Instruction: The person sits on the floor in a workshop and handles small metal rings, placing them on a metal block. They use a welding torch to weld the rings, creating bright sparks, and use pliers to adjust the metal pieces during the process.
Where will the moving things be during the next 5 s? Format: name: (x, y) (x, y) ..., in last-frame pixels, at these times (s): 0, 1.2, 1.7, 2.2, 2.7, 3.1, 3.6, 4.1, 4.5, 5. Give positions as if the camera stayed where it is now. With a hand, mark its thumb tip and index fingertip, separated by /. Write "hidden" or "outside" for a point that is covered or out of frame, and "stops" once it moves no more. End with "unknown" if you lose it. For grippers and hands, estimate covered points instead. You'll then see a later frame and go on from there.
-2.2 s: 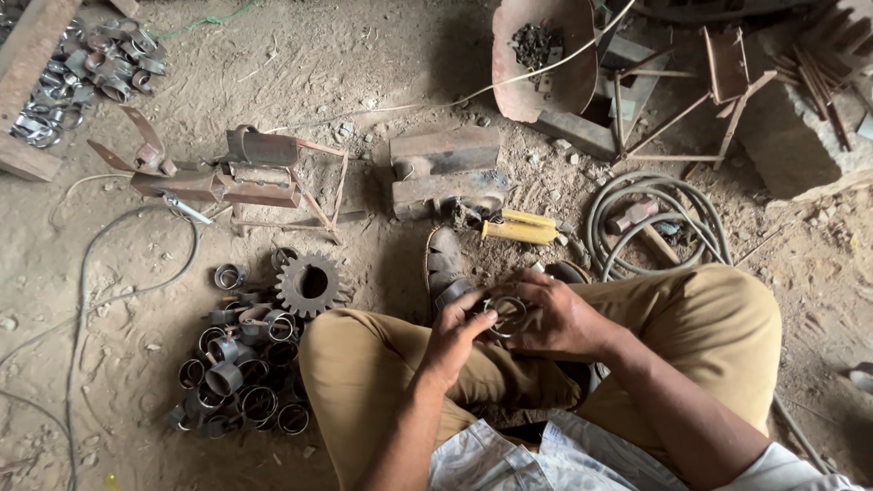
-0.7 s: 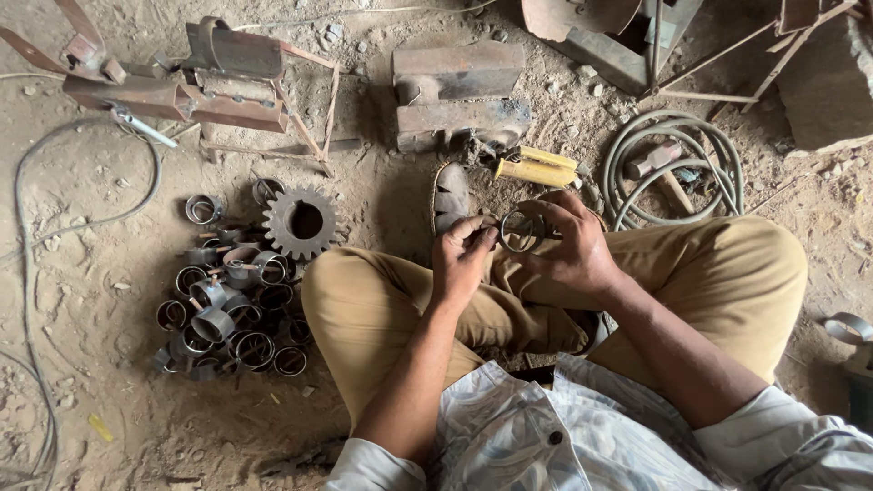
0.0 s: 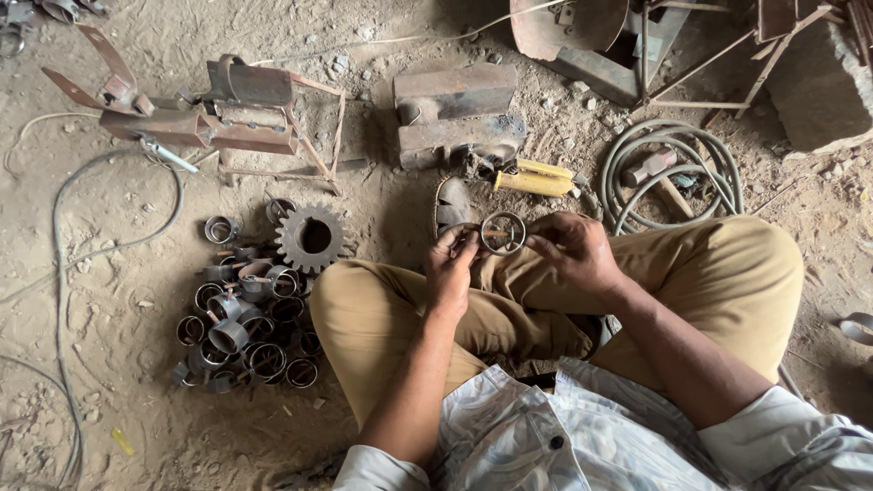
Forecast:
metal ring with pin: (502, 233) (498, 247) (509, 250) (498, 246) (517, 257) (521, 255) (505, 163) (493, 132) stops
left hand: (475, 236)/(477, 228) (487, 255)/(478, 227) (492, 268)/(479, 227) (481, 257)/(472, 227) (497, 262)/(489, 232) (508, 261)/(503, 231) (498, 247)/(494, 232) (503, 256)/(498, 247) (495, 257)/(493, 246) (459, 270)/(459, 258)
right hand: (527, 245)/(529, 229) (526, 242)/(522, 248) (531, 243)/(525, 243) (527, 258)/(522, 231) (516, 287)/(516, 222) (520, 280)/(520, 225) (493, 186)/(502, 141) (490, 164)/(489, 110) (554, 164)/(566, 87) (802, 297)/(826, 286)

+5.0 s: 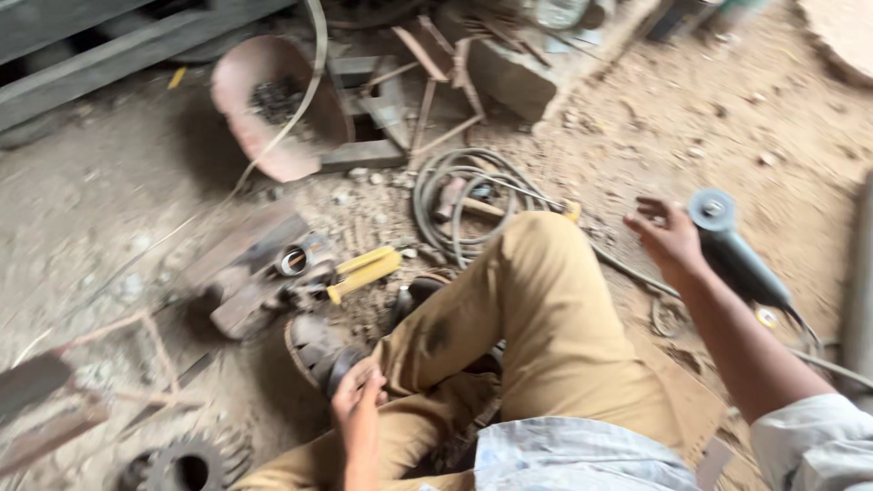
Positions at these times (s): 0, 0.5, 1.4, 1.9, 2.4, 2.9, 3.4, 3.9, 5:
yellow and black welding electrode holder: (573, 214) (568, 233) (580, 85) (451, 178) (444, 217) (421, 226) (417, 238) stops
left hand: (375, 375)/(371, 362) (360, 379)/(361, 373) (389, 348)/(390, 343) (386, 354)/(386, 349) (346, 286)/(313, 266) (317, 271)/(296, 258) (309, 272)/(292, 261) (307, 269)/(295, 260) (303, 269)/(289, 269)
right hand: (621, 215)/(631, 195) (557, 247)/(560, 262) (588, 101)/(579, 100) (439, 188)/(453, 168) (427, 221)/(432, 211) (400, 248)/(414, 235) (400, 254)/(410, 242) (393, 258)/(405, 249) (398, 252)/(408, 242)

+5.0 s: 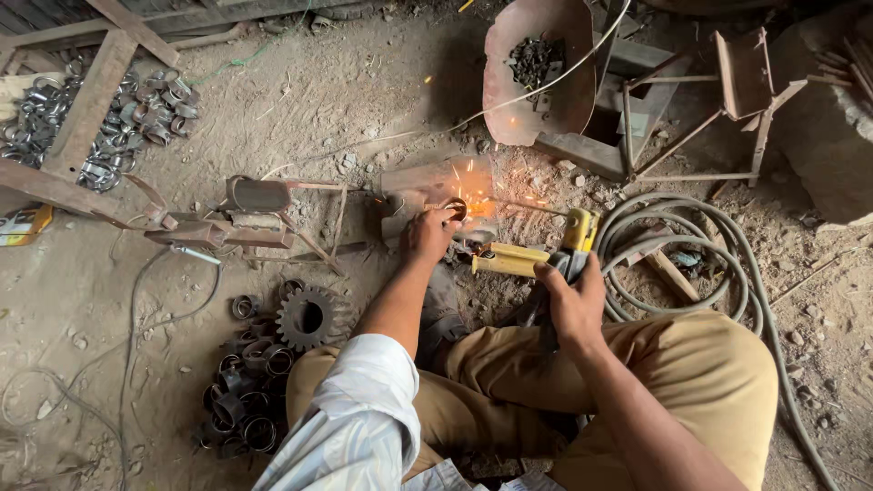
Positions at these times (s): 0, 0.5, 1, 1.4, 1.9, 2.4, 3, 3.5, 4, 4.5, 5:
left hand: (459, 221)/(448, 214) (461, 224)/(455, 210) (461, 222)/(454, 207) (463, 221)/(455, 209) (464, 221)/(458, 204) (458, 226)/(453, 212) (461, 218)/(452, 212) (459, 225)/(453, 209) (444, 230)/(445, 220) (459, 223)/(455, 221) (424, 223)/(434, 217)

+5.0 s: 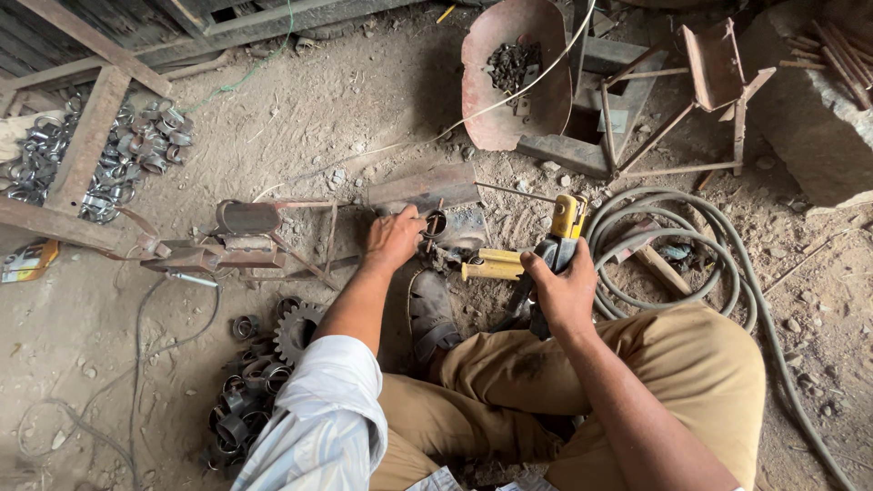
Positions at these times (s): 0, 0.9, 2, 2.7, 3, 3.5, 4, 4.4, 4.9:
yellow and black welding electrode holder: (558, 250) (540, 265) (537, 265) (536, 266) (551, 260) (542, 264) (539, 265) (554, 257) (559, 252)
left hand: (416, 233)/(426, 226) (441, 232)/(438, 232) (447, 246)/(444, 220) (447, 248)/(445, 222) (447, 245)/(446, 220) (448, 245)/(445, 219) (448, 245)/(445, 221) (448, 246)/(445, 219) (451, 255)/(445, 220)
right hand: (528, 255)/(550, 248) (515, 273)/(535, 259) (513, 275)/(534, 264) (510, 274)/(529, 266) (525, 265)/(542, 256) (517, 269)/(535, 258) (517, 272)/(535, 264) (529, 262)/(547, 257) (535, 254)/(552, 250)

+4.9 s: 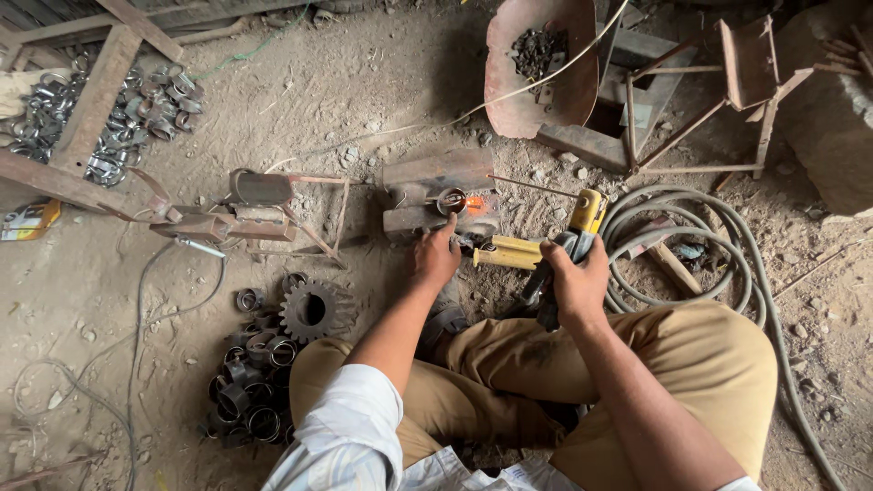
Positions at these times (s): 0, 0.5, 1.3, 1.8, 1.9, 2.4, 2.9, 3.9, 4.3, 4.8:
yellow and black welding electrode holder: (576, 243) (640, 245) outside (805, 414) (799, 409) (815, 408) stops
left hand: (460, 241)/(456, 206) (494, 327)/(478, 283) (486, 330)/(488, 308) (480, 335)/(483, 314) (483, 336)/(486, 314) (505, 335)/(506, 316) (503, 328)/(503, 312) (497, 337)/(497, 322) (497, 338)/(497, 322) (467, 270)/(469, 250)
right hand: (548, 244)/(565, 241) (629, 229)/(639, 223) outside (825, 363)/(808, 362) (823, 362)/(806, 363) outside (634, 240)/(623, 237) (527, 290)/(529, 278) (524, 289)/(523, 278) (513, 287)/(515, 278)

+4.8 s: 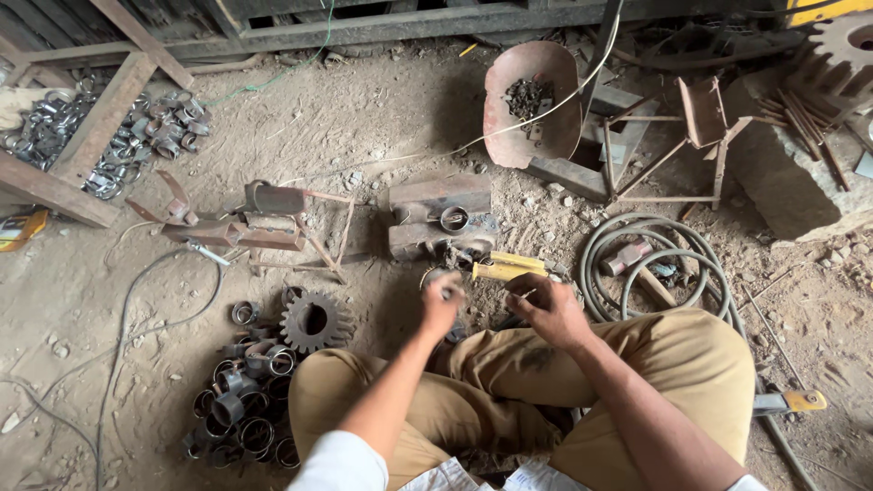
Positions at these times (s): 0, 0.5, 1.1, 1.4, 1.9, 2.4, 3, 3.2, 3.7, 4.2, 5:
yellow and black welding electrode holder: (777, 402) (777, 402) (777, 402) (777, 402) (777, 402) (777, 402) (777, 402) (777, 402) (777, 402) (777, 402) (850, 392)
left hand: (463, 286)/(465, 267) (450, 225)/(449, 217) (442, 223)/(448, 228) (446, 222)/(451, 223) (442, 224)/(444, 224) (445, 230)/(445, 231) (451, 234)/(451, 229) (451, 235)/(450, 231) (450, 272)/(449, 271) (452, 317)/(452, 312) (466, 316)/(467, 310)
right hand: (510, 297)/(510, 289) (506, 291)/(506, 283) (501, 292)/(504, 283) (503, 289)/(503, 283) (504, 288)/(503, 281) (506, 286)/(507, 279) (528, 271)/(525, 265) (577, 253)/(572, 250) (744, 255)/(744, 255) (865, 349)/(861, 347) outside

